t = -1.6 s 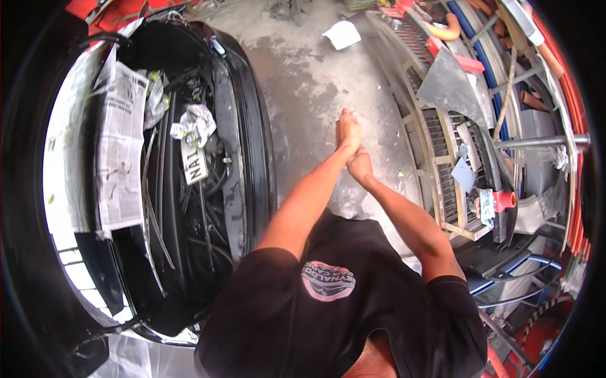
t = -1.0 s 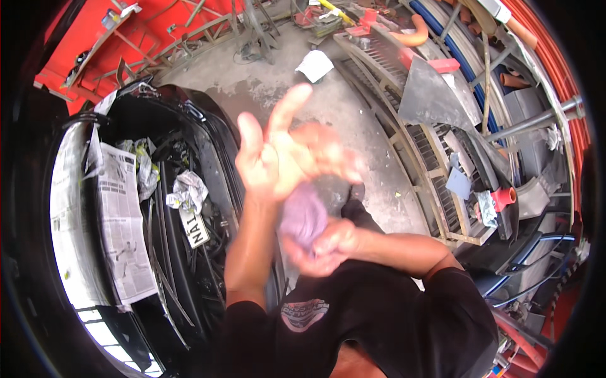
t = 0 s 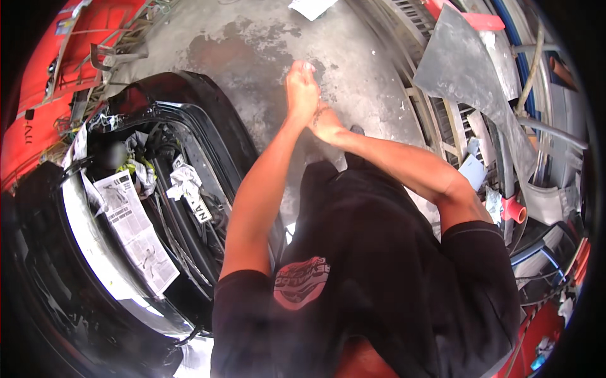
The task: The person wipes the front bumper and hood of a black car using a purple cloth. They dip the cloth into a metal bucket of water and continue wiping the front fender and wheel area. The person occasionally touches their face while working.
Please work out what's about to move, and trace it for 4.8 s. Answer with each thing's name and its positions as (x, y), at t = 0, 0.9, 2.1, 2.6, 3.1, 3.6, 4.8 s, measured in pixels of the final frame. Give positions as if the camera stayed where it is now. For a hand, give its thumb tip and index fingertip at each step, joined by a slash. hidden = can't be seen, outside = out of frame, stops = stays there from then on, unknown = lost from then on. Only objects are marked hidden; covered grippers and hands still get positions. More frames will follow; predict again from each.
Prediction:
purple cloth: hidden (261, 61) (178, 65) (103, 125) (129, 117) (129, 122) (149, 107)
left hand: (307, 64)/(313, 71) (247, 64)/(247, 51) (171, 74)/(181, 73) (99, 102)/(92, 117) (133, 104)/(123, 112) (137, 117)/(129, 112) (163, 106)/(152, 95)
right hand: (297, 112)/(302, 110) (266, 51)/(268, 55) (195, 27)/(196, 31) (293, 23)/(297, 28) (294, 9)/(296, 12) (353, 28)/(355, 32) (308, 21)/(307, 24)

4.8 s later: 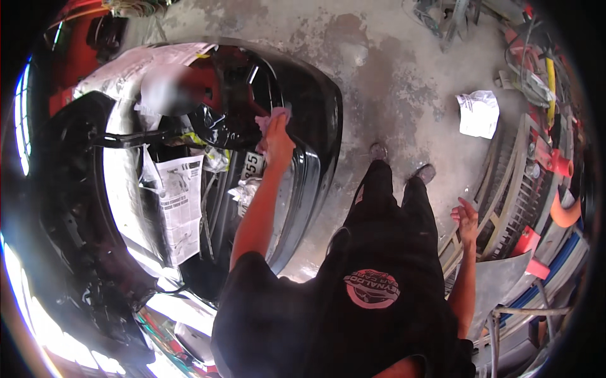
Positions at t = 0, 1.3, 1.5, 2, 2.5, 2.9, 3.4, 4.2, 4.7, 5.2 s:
purple cloth: (273, 123) (269, 48) (284, 69) (329, 103) (286, 59) (331, 147) (331, 108) (328, 69) (332, 151) (324, 109)
left hand: (290, 135)/(286, 113) (281, 68)/(278, 57) (298, 88)/(296, 76) (329, 120)/(331, 115) (299, 68)/(294, 66) (333, 154)/(332, 148) (331, 130)/(327, 126) (336, 90)/(332, 84) (334, 163)/(331, 159) (329, 130)/(322, 126)
right hand: (461, 208)/(459, 199) (458, 192)/(456, 187) (466, 189)/(465, 183) (449, 234)/(448, 230) (447, 202)/(445, 199) (457, 210)/(454, 207) (440, 213)/(437, 211) (436, 215)/(433, 215) (439, 191)/(437, 190) (435, 179)/(432, 177)

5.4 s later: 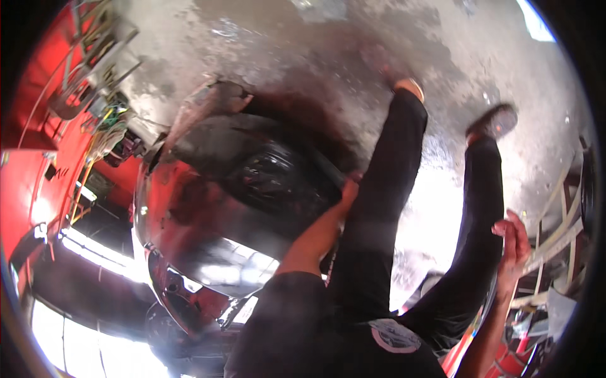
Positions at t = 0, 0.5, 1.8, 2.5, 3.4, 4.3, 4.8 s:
purple cloth: (264, 131) (195, 142) (158, 188) (161, 161) (159, 158) (242, 111) (220, 109)
left hand: (359, 192)/(353, 182) (214, 144)/(208, 141) (169, 198)/(165, 190) (171, 163)/(162, 151) (179, 146)/(178, 146) (255, 119)/(259, 121) (236, 117)/(239, 118)
right hand: (511, 225)/(508, 210) (519, 264)/(520, 245) unknown

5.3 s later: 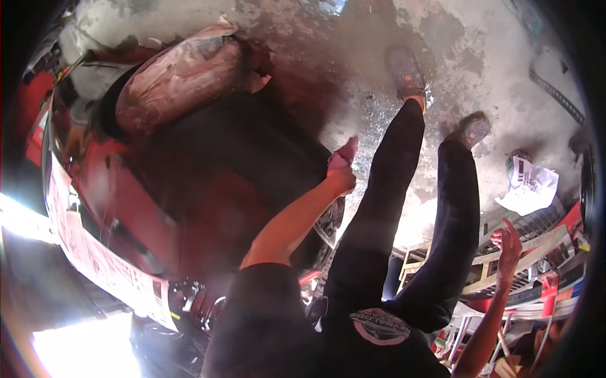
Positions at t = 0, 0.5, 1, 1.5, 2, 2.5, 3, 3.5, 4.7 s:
purple cloth: (343, 156) (298, 176) (197, 237) (308, 295) (284, 279) (307, 261) (308, 265) (318, 313) (292, 266)
left hand: (345, 173)/(346, 161) (312, 199)/(307, 190) (234, 243)/(217, 229) (321, 292)/(320, 285) (315, 282)/(299, 281) (321, 261)/(309, 262) (330, 274)/(315, 268) (325, 322)/(313, 311) (398, 292)/(402, 287)
right hand: (507, 231)/(504, 221) (505, 253)/(505, 241) (525, 258)/(526, 241) (538, 272)/(539, 257) (520, 309)/(524, 293) (466, 314)/(469, 303) (420, 326)/(422, 314) (317, 310)/(308, 302) (300, 266)/(295, 265)

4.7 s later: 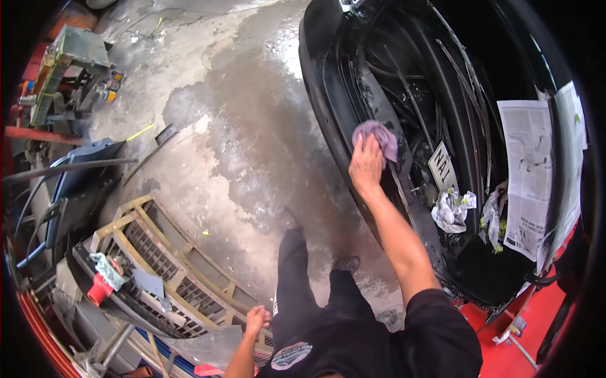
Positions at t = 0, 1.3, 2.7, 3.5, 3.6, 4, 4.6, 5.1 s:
purple cloth: (376, 141) (404, 244) (422, 307) (389, 242) (399, 259) (434, 292) (374, 217) (357, 306)
left hand: (262, 309)/(263, 306) (258, 313)/(258, 308) outside outside outside outside (303, 340)/(300, 335) (281, 339)/(283, 338)
right hand: (360, 153)/(363, 135) (410, 271)/(413, 258) (422, 314)/(427, 306) (385, 253)/(388, 241) (393, 269)/(396, 257) (426, 302)/(429, 291) (367, 233)/(366, 222) (366, 297)/(356, 292)

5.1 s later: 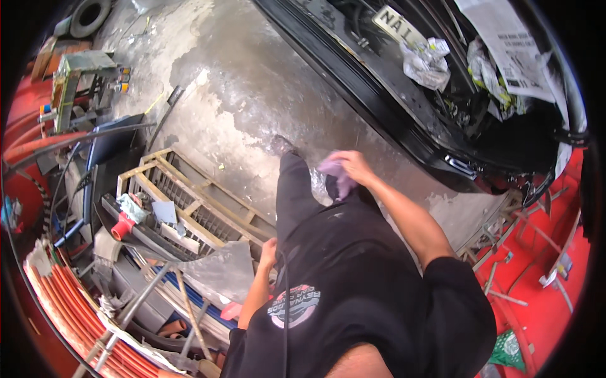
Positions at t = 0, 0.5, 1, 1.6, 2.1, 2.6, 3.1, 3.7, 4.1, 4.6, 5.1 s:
purple cloth: (337, 176) (375, 106) (253, 82) (248, 61) outside (208, 14) outside outside outside outside outside
left hand: (276, 241)/(281, 240) (251, 213)/(255, 213) (189, 170)/(193, 168) (151, 117)/(158, 123) (144, 94)/(148, 95) (133, 28)/(136, 30) (151, 4)/(153, 6) outside outside unknown
right hand: (346, 163)/(332, 157) (360, 113)/(358, 97) (276, 74)/(269, 73) (240, 53)/(244, 55) outside (211, 4)/(217, 5) outside outside outside outside outside

